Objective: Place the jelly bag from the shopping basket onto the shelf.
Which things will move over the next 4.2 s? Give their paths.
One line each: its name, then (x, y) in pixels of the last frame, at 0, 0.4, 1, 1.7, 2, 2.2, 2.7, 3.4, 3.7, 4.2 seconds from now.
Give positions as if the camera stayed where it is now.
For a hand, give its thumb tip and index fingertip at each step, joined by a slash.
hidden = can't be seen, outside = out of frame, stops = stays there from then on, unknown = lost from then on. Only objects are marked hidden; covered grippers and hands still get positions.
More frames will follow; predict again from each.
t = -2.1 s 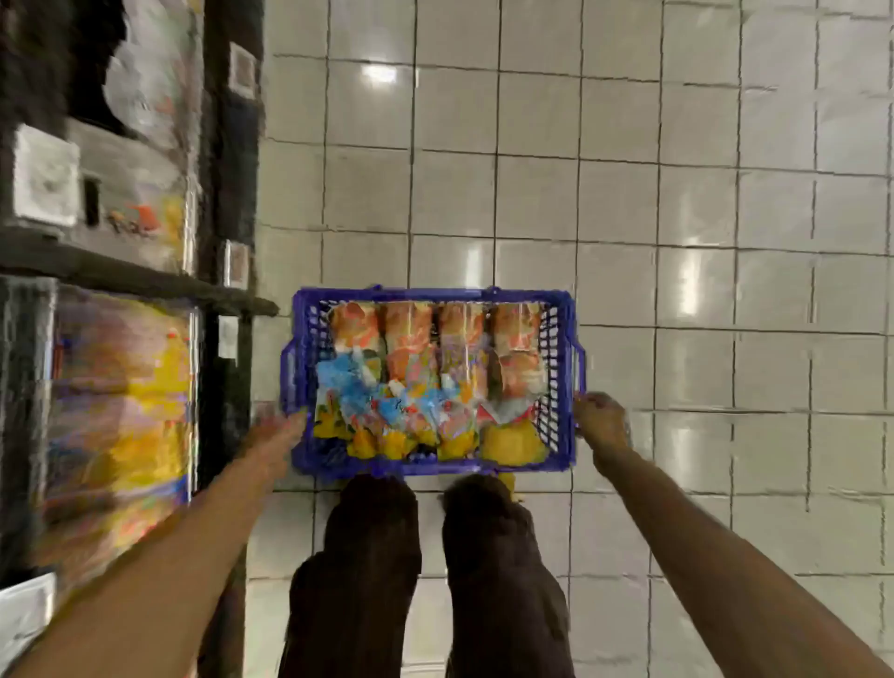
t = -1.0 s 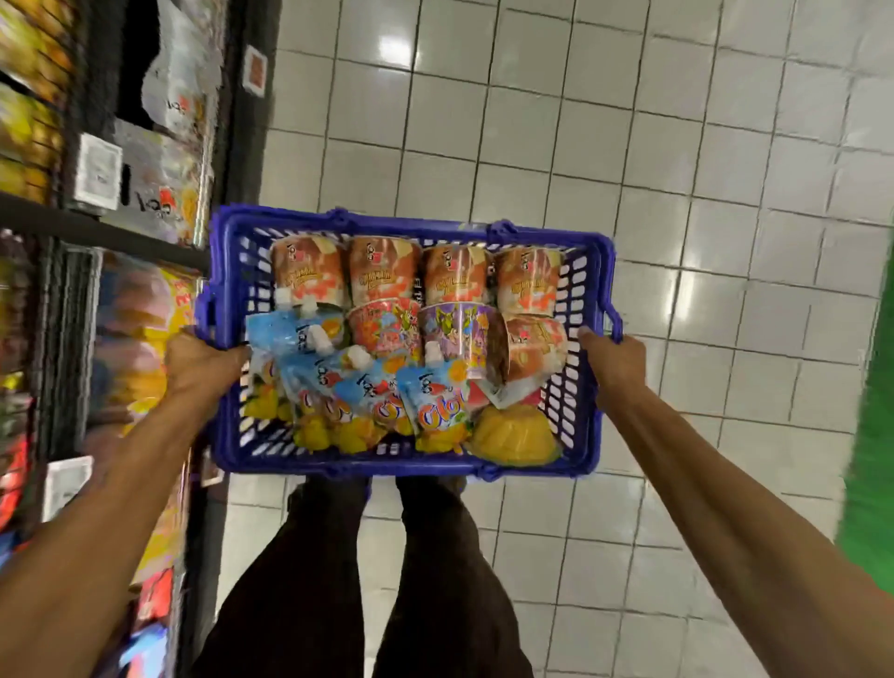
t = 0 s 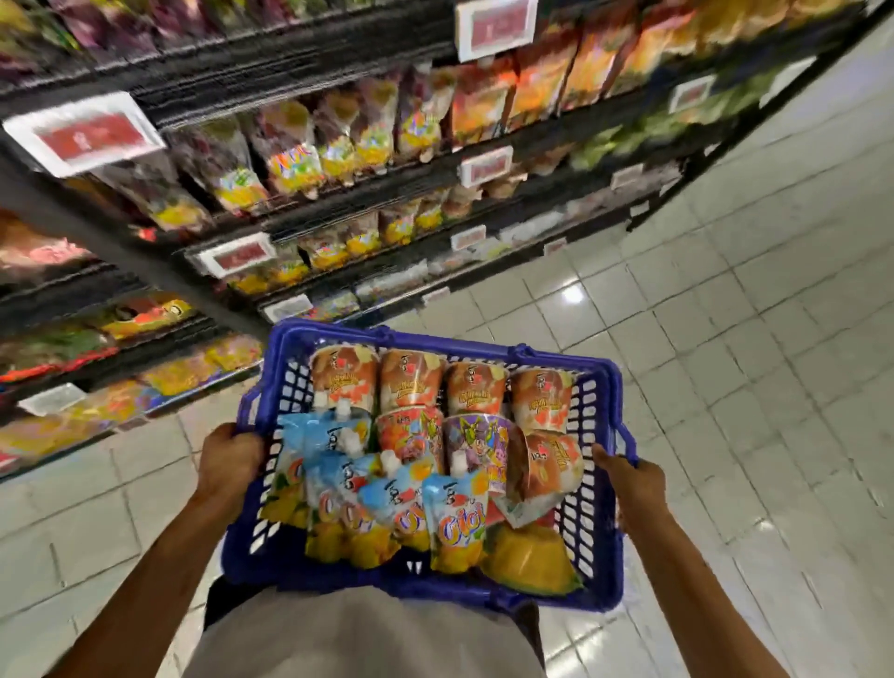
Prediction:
blue shopping basket: (433, 464) (463, 410) (430, 386) stops
blue and yellow jelly pouch: (455, 519) (455, 519) (455, 519) (455, 519) (438, 383) (439, 385) (445, 330) hidden hidden hidden
blue and yellow jelly pouch: (404, 506) (404, 506) (404, 506) (404, 506) (417, 416) (417, 415) (396, 389) outside hidden hidden
left hand: (264, 439)/(266, 441) (335, 450)/(341, 457) (347, 406)/(346, 420) (372, 417)/(353, 421) (420, 408)/(413, 413) (423, 405)/(418, 413) (384, 370)/(387, 369) outside unknown
right hand: (591, 451)/(603, 468) (559, 347)/(571, 353) (496, 345)/(508, 346) (489, 342)/(492, 332) (452, 402)/(455, 390) (445, 411)/(449, 400) (455, 351)/(457, 354) outside unknown

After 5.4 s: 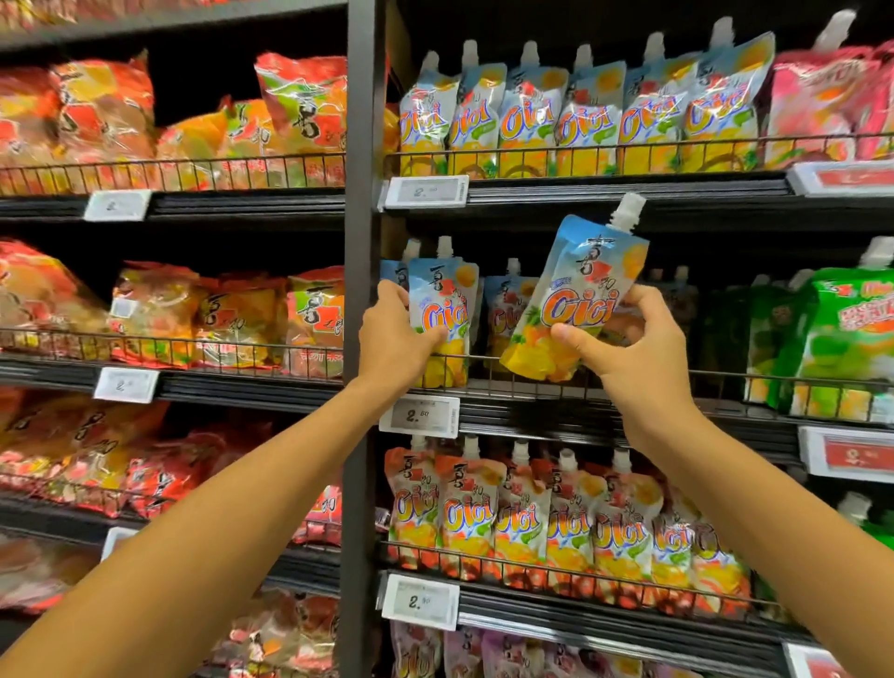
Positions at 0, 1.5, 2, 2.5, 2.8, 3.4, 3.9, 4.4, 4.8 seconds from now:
blue and yellow jelly pouch: (577, 298) (484, 314) stops
blue and yellow jelly pouch: outside outside outside outside outside outside outside (718, 645) (722, 415)
blue and yellow jelly pouch: hidden hidden hidden hidden outside outside outside (508, 594) (527, 323)
left hand: (447, 328)/(411, 304) (506, 561)/(517, 564) outside outside outside outside outside (472, 589)/(471, 598) (485, 330)/(488, 343)
right hand: (554, 327)/(599, 289) (561, 425)/(551, 413) outside outside outside outside outside (706, 657)/(694, 603) (712, 438)/(716, 404)

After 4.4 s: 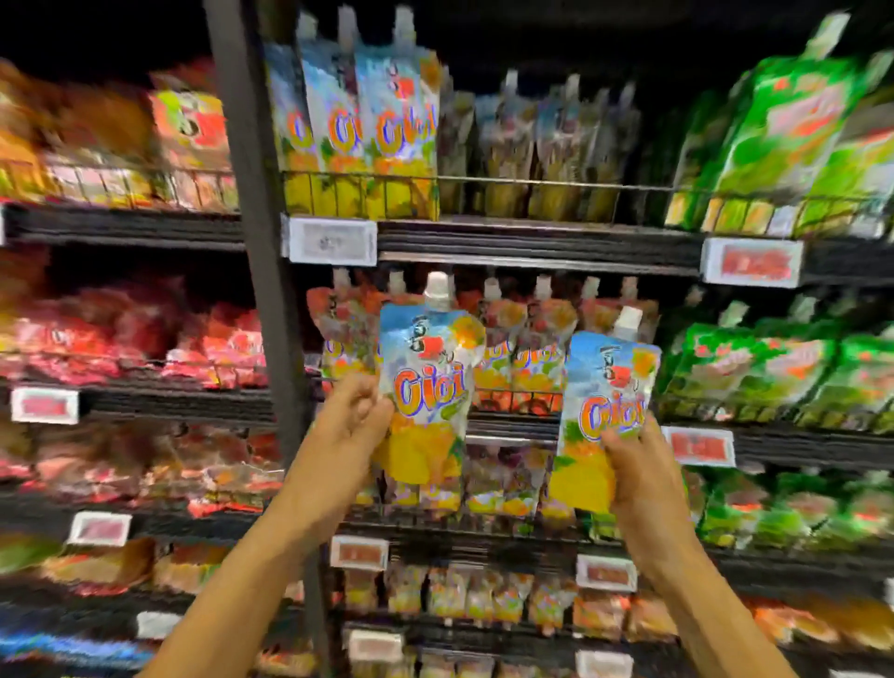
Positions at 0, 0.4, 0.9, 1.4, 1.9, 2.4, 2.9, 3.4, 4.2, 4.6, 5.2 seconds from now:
blue and yellow jelly pouch: (603, 419) (638, 194) (623, 165) (610, 162) (628, 131) (629, 21) (504, 130) (504, 157) stops
blue and yellow jelly pouch: (426, 394) (442, 106) (486, 59) (512, 68) (503, 119) (451, 125) (441, 119) stops
left hand: (395, 395)/(394, 404) (395, 122)/(397, 135) (434, 78)/(436, 84) (459, 85)/(461, 90) (462, 125)/(462, 128) (405, 136)/(405, 164) (399, 133)/(400, 164) (423, 136)/(413, 142) outside outside outside
right hand: (593, 429)/(591, 394) (623, 227)/(632, 194) (604, 205)/(615, 171) (595, 198)/(600, 166) (605, 172)/(606, 152) (597, 73)/(632, 45) (516, 149)/(521, 145) (545, 128)/(546, 100) outside outside outside

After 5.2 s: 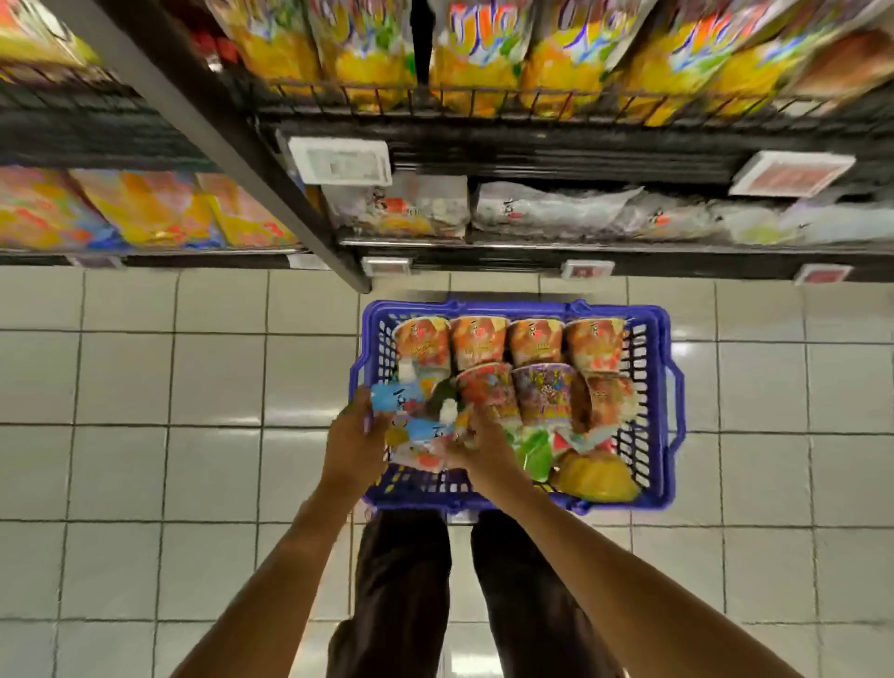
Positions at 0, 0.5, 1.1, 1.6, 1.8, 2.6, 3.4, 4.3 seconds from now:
blue and yellow jelly pouch: (423, 442) outside hidden hidden hidden hidden hidden hidden
blue and yellow jelly pouch: (395, 405) outside hidden hidden hidden hidden hidden hidden
right hand: (436, 440)/(449, 436) outside unknown

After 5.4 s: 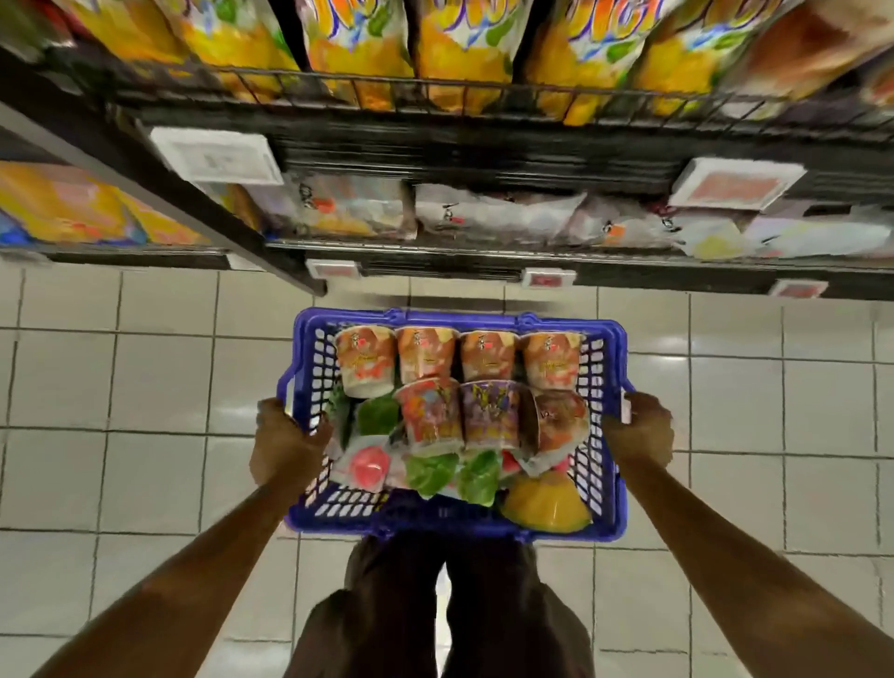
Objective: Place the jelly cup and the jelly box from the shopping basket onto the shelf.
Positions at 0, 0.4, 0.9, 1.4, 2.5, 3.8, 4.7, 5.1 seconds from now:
blue shopping basket: (458, 424) (456, 424) (511, 492) outside hidden hidden outside outside
left hand: (333, 424)/(289, 415) (323, 420)/(294, 415) (330, 450)/(310, 434) outside/(791, 572) unknown
right hand: (602, 414)/(624, 399) (595, 411)/(608, 426) (685, 508)/(694, 540) outside unknown

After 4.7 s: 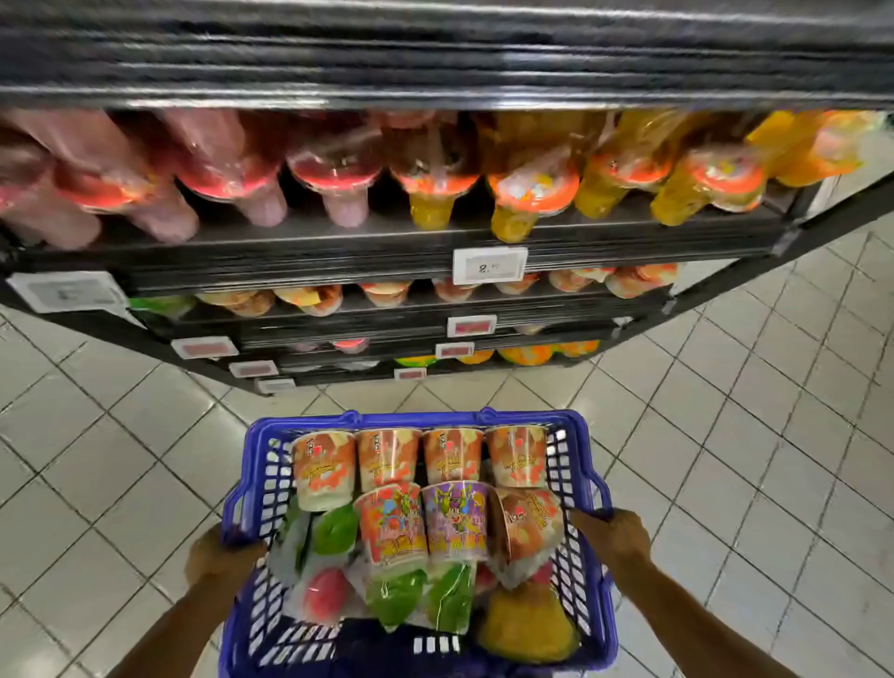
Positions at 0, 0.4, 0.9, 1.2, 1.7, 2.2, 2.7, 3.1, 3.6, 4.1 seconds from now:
blue shopping basket: (418, 545) (421, 493) (427, 485) (427, 483) (434, 490) stops
red cartoon jelly cup: (393, 527) (393, 527) (393, 527) (393, 527) (393, 527) (416, 480) (417, 449) (420, 446) (418, 445) (421, 411)
purple cartoon jelly cup: (455, 521) (455, 521) (455, 521) (455, 521) (455, 521) (456, 508) (465, 502) (460, 497) (463, 501) (483, 473)
left hand: (279, 545)/(251, 549) (321, 506)/(311, 500) (334, 499)/(318, 502) (332, 499)/(315, 506) (415, 460)/(401, 490) (413, 466)/(406, 473) (419, 440)/(406, 425) (413, 438)/(408, 427) (410, 443)/(403, 419) (409, 416)/(401, 386)
right hand: (569, 509)/(582, 530) (521, 472)/(531, 481) (515, 462)/(525, 471) (519, 464)/(534, 465) (469, 463)/(467, 459) (435, 465)/(452, 459) (461, 423)/(468, 428) (459, 426)/(472, 426) (468, 439)/(471, 413) (491, 413)/(502, 387)

